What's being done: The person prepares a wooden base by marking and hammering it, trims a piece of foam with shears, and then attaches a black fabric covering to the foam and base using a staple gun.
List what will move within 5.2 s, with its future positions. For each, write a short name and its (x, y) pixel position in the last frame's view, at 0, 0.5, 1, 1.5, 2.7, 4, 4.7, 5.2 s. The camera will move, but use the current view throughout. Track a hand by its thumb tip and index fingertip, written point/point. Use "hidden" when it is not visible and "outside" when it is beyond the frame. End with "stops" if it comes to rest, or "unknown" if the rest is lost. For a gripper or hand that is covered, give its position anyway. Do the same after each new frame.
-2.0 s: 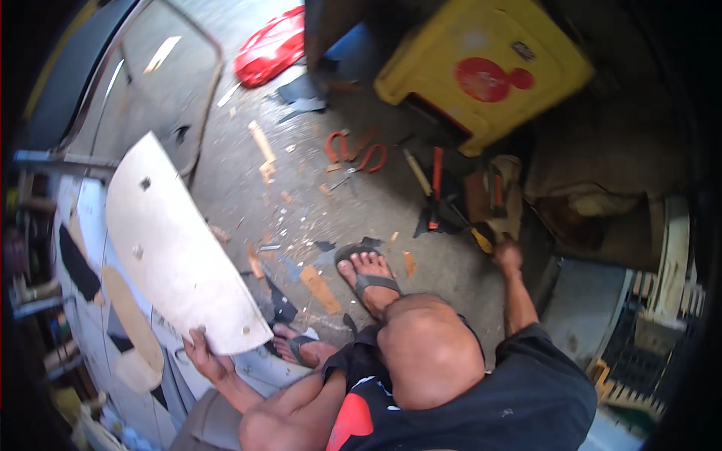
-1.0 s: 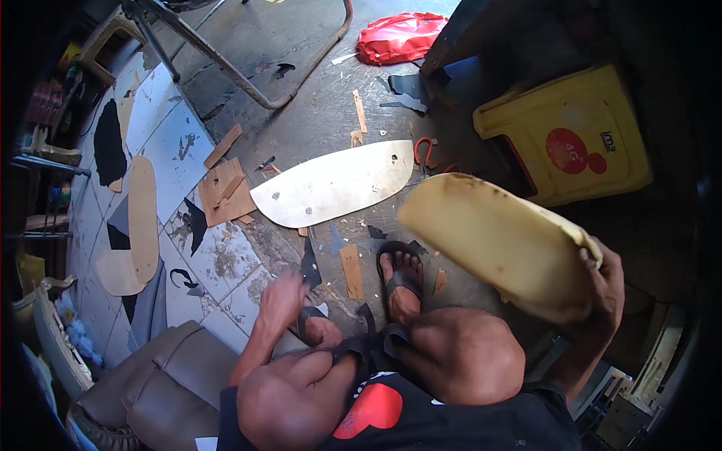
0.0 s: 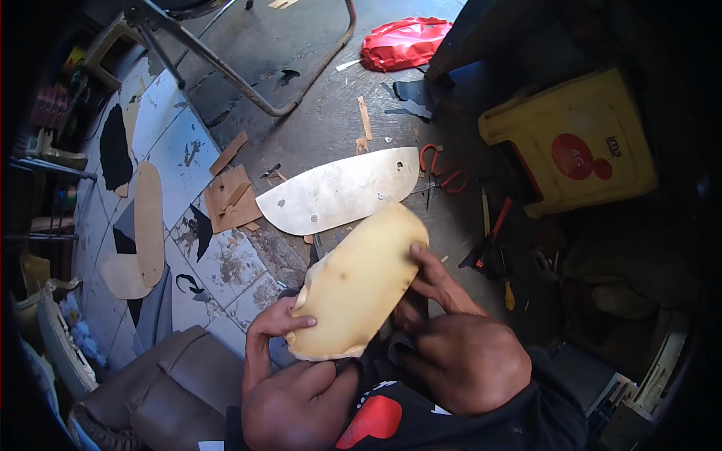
curved plywood board: (338, 189) (338, 189) (338, 189) (338, 189) (253, 186) (252, 210) (269, 208) (271, 207)
yellow foam pad: (359, 284) (342, 202) (348, 208) (346, 226) (376, 215) stops
orange-handled shears: (437, 178) (437, 178) (437, 178) (437, 178) (420, 160) (440, 200) (363, 258) (373, 261)
left hand: (313, 310)/(317, 290) (265, 203)/(258, 204) (260, 222)/(262, 214) (269, 217)/(279, 220) (215, 191)/(218, 174) (214, 214)/(213, 194) (241, 219)/(237, 193) (249, 225)/(236, 197)
right hand: (405, 253)/(390, 245) (408, 185)/(410, 179) (425, 195)/(423, 185) (423, 199)/(418, 199) (432, 195)/(414, 168) (441, 208)/(445, 193) (347, 275)/(368, 250) (351, 278)/(373, 253)

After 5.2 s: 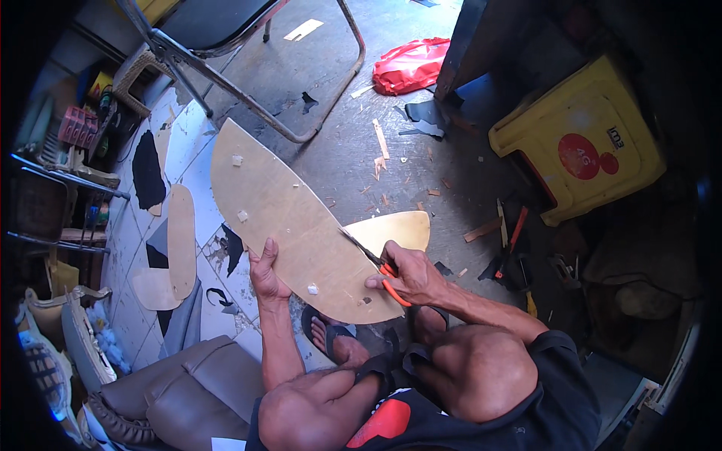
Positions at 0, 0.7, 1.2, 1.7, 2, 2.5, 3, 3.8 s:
curved plywood board: (296, 225) (305, 229) (314, 235) (321, 239) (325, 240) (335, 240) (331, 238) (339, 241)
orange-handled shears: (380, 265) (385, 272) (390, 271) (392, 268) (394, 266) (397, 255) (396, 264) (401, 260)
left hand: (275, 241)/(263, 216) (285, 249)/(277, 223) (293, 252)/(282, 224) (301, 256)/(289, 230) (307, 258)/(295, 230) (320, 264)/(308, 236) (313, 259)/(302, 231) (321, 264)/(310, 235)
right hand: (367, 286)/(390, 264) (363, 278)/(389, 270) (367, 270)/(391, 270) (368, 263)/(390, 269) (371, 260)/(392, 271) (373, 254)/(393, 261) (371, 262)/(397, 263) (376, 256)/(397, 263)

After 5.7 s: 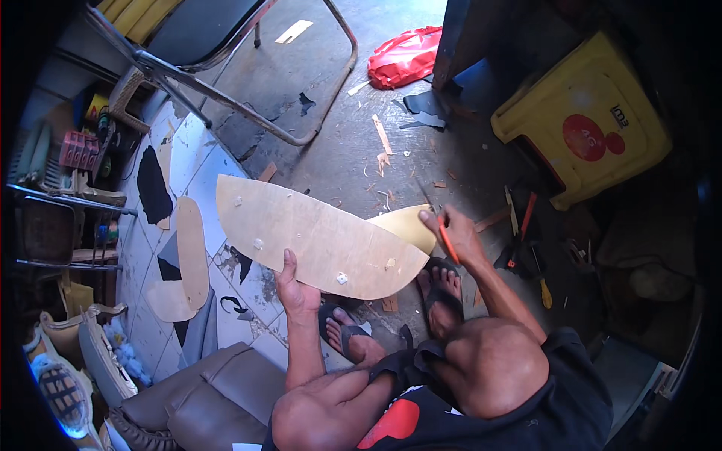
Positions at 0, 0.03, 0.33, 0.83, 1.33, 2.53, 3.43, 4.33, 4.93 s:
curved plywood board: (319, 238) (321, 239) (318, 243) (354, 241) (367, 238) (377, 238) (305, 221) (356, 165) (356, 165)
yellow foam pad: (404, 224) (404, 224) (404, 224) (404, 224) (404, 224) (404, 224) (404, 224) (363, 252) (366, 187)
orange-handled shears: (440, 225) (437, 227) (414, 254) (399, 237) (404, 238) (406, 235) (488, 218) stops
left hand: (290, 252)/(284, 235) (290, 252)/(284, 235) (285, 253)/(277, 236) (337, 260)/(329, 235) (343, 264)/(337, 240) (348, 267)/(345, 243) (311, 253)/(303, 235) (317, 277)/(315, 263) (296, 195)/(305, 187)
right hand: (423, 213)/(441, 226) (419, 217)/(438, 229) (398, 265)/(425, 256) (372, 244)/(402, 233) (376, 247)/(408, 235) (377, 248)/(411, 234) (479, 213)/(492, 203) (430, 221)/(440, 214) (463, 168)/(456, 162)

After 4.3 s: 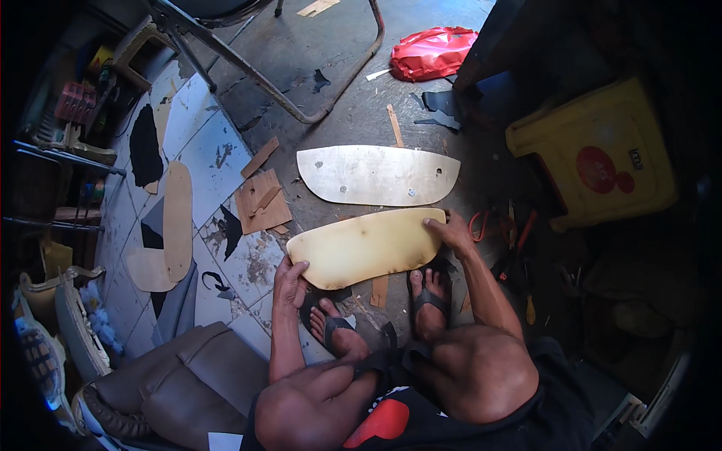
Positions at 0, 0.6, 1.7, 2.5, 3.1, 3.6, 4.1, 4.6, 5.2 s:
curved plywood board: (378, 175) (378, 175) (378, 175) (421, 203) (450, 224) (422, 217) (374, 232) hidden hidden
yellow foam pad: (367, 247) (388, 176) (375, 165) (341, 270) (391, 263) (370, 262) (344, 270) (322, 269) (310, 266)
left hand: (306, 262)/(304, 246) (295, 173)/(305, 166) (304, 162)/(292, 161) (293, 267)/(280, 270) (294, 267)/(284, 261) (276, 269)/(264, 268) (278, 276)/(263, 273) (277, 267)/(269, 264) (269, 260)/(262, 250)
right hand: (428, 219)/(438, 214) (471, 172)/(464, 164) (444, 174)/(452, 174) (450, 234)/(457, 229) (454, 233)/(469, 217) (431, 223)/(437, 211) (425, 226)/(436, 221) (429, 226)/(440, 218) (432, 228)/(438, 219)

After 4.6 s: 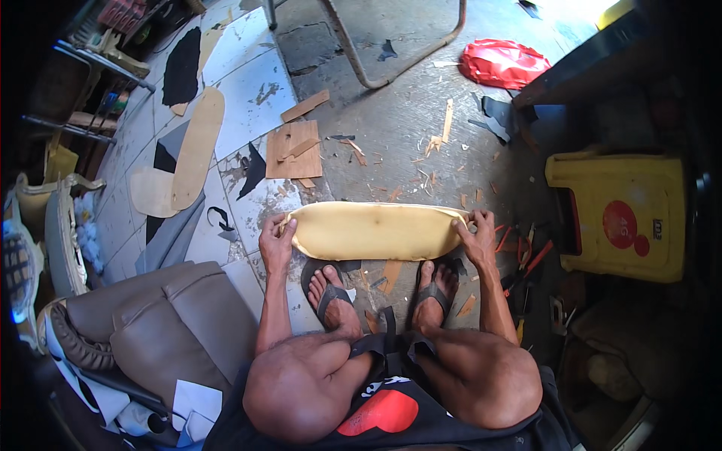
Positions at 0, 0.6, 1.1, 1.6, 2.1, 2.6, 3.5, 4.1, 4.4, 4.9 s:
curved plywood board: hidden hidden hidden hidden hidden hidden (398, 195) (402, 202) (440, 206) (450, 193)
left hand: (293, 220)/(285, 215) (290, 210)/(284, 198) (292, 193)/(288, 181) (288, 192)/(290, 181) (289, 197)/(291, 187) (293, 195)/(296, 189) (288, 181)/(286, 180) (289, 195)/(291, 186) (306, 208)/(303, 203) (298, 245)/(296, 245)
right hand: (456, 223)/(468, 220) (458, 226)/(465, 219) (459, 230)/(464, 223) (459, 230)/(466, 227) (457, 222)/(461, 219) (461, 223)/(465, 221) (463, 232)/(465, 228) (461, 232)/(464, 231) (469, 228)/(483, 218) (440, 221)/(457, 205)

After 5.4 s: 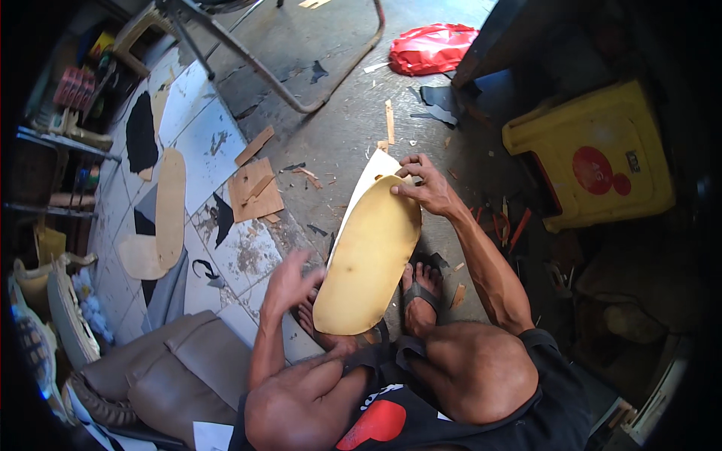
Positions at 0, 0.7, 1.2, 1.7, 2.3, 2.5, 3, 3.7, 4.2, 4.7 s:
curved plywood board: (376, 168) (363, 161) (359, 163) (360, 167) (367, 174) (378, 173) (357, 183) (291, 180) (227, 206) (224, 203)
yellow foam pad: (368, 259) (360, 260) (361, 260) (356, 267) (352, 273) (358, 272) (351, 277) (315, 262) (277, 275) (277, 264)
left hand: (320, 272)/(314, 255) (359, 179)/(358, 181) (360, 197)/(352, 191) (349, 201)/(342, 185) (354, 197)/(358, 151) (362, 193)/(372, 157) (350, 217)/(351, 147) (268, 221)/(283, 203) (210, 245)/(209, 236) (347, 379)/(352, 363)
right hand: (394, 192)/(397, 179) (384, 200)/(385, 183) (385, 202)/(383, 185) (373, 206)/(379, 187) (376, 204)/(376, 186) (387, 194)/(392, 177) (367, 227)/(367, 212) (411, 155)/(409, 148) (389, 235)/(388, 222) (449, 213)/(450, 206)

